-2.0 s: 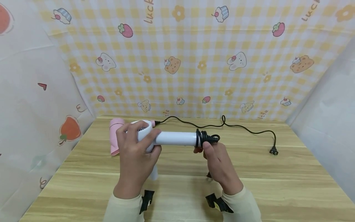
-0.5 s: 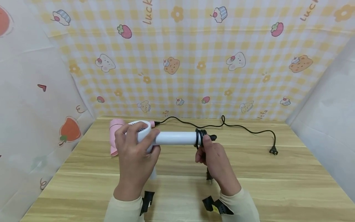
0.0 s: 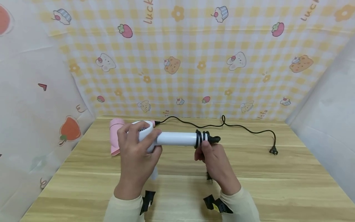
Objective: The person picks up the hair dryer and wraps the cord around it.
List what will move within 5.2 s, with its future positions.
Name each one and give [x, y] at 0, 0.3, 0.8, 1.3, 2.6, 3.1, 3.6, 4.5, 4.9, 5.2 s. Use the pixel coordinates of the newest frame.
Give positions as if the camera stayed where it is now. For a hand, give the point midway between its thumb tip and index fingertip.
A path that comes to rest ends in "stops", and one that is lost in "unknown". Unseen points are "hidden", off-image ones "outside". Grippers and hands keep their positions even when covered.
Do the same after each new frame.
white hair dryer with black cord: [166, 139] [166, 139] [166, 138] [164, 137] [169, 142] [170, 145] [173, 147] [167, 139] [166, 138] [165, 137]
left hand: [155, 138] [155, 137] [154, 137] [154, 137] [161, 142] [162, 144] [164, 146] [161, 142] [161, 140] [159, 139]
right hand: [199, 149] [201, 149] [200, 150] [199, 154] [206, 145] [209, 143] [210, 145] [194, 154] [193, 157] [192, 162]

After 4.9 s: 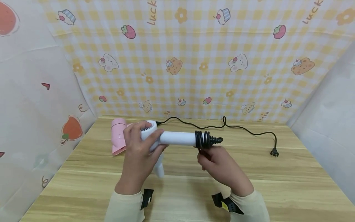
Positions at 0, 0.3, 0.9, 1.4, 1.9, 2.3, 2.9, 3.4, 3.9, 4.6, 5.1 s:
white hair dryer with black cord: [168, 138] [167, 136] [168, 138] [171, 141] [173, 143] [175, 144] [177, 147] [179, 147] [173, 141] [169, 138] [173, 137]
left hand: [163, 140] [161, 138] [163, 140] [164, 142] [167, 144] [171, 146] [173, 148] [174, 148] [168, 142] [164, 140] [170, 139]
right hand: [194, 157] [194, 162] [200, 156] [205, 153] [209, 147] [213, 144] [215, 147] [210, 148] [202, 151] [192, 155] [194, 156]

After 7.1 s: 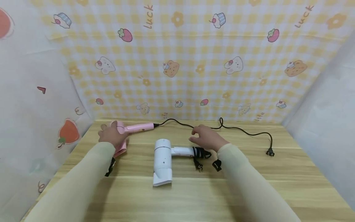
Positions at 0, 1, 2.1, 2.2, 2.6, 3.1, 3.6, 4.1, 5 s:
pink hair dryer with black cord: [126, 129] [149, 135] [154, 128] [156, 135] [159, 150] [160, 146] [155, 140] [154, 139] [164, 142]
left hand: [121, 128] [144, 131] [145, 126] [148, 134] [149, 149] [151, 146] [144, 142] [140, 139] [154, 141]
right hand: [189, 138] [184, 136] [193, 129] [198, 136] [209, 150] [212, 148] [213, 145] [203, 142] [199, 163]

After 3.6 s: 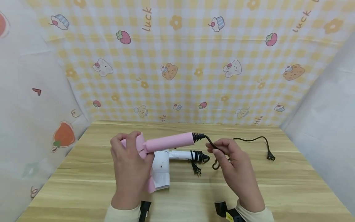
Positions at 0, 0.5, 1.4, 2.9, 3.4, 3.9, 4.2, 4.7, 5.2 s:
pink hair dryer with black cord: [153, 145] [151, 144] [161, 147] [163, 152] [163, 153] [165, 151] [161, 149] [160, 148] [158, 148]
left hand: [141, 145] [138, 142] [152, 144] [153, 149] [155, 150] [157, 148] [152, 146] [151, 146] [148, 145]
right hand: [211, 149] [202, 145] [197, 167] [200, 151] [204, 151] [196, 153] [195, 155] [189, 156] [192, 167]

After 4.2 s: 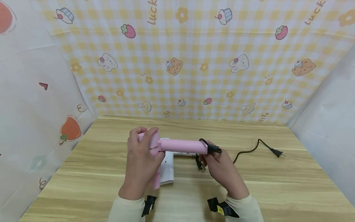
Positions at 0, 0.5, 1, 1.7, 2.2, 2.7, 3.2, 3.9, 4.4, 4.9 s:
right hand: [199, 152] [194, 152] [196, 164] [200, 157] [206, 153] [210, 147] [213, 144] [213, 145] [206, 146] [201, 157]

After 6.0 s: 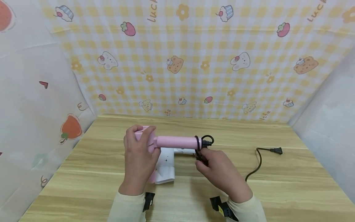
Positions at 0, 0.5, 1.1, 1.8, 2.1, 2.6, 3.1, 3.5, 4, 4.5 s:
pink hair dryer with black cord: [162, 142] [161, 142] [163, 143] [164, 143] [165, 143] [168, 146] [168, 148] [169, 150] [165, 146] [164, 143]
left hand: [152, 139] [152, 139] [154, 140] [155, 140] [156, 141] [158, 142] [159, 144] [159, 145] [156, 143] [156, 140]
right hand: [198, 164] [200, 163] [202, 157] [208, 145] [211, 142] [211, 142] [210, 146] [211, 147] [200, 151] [198, 160]

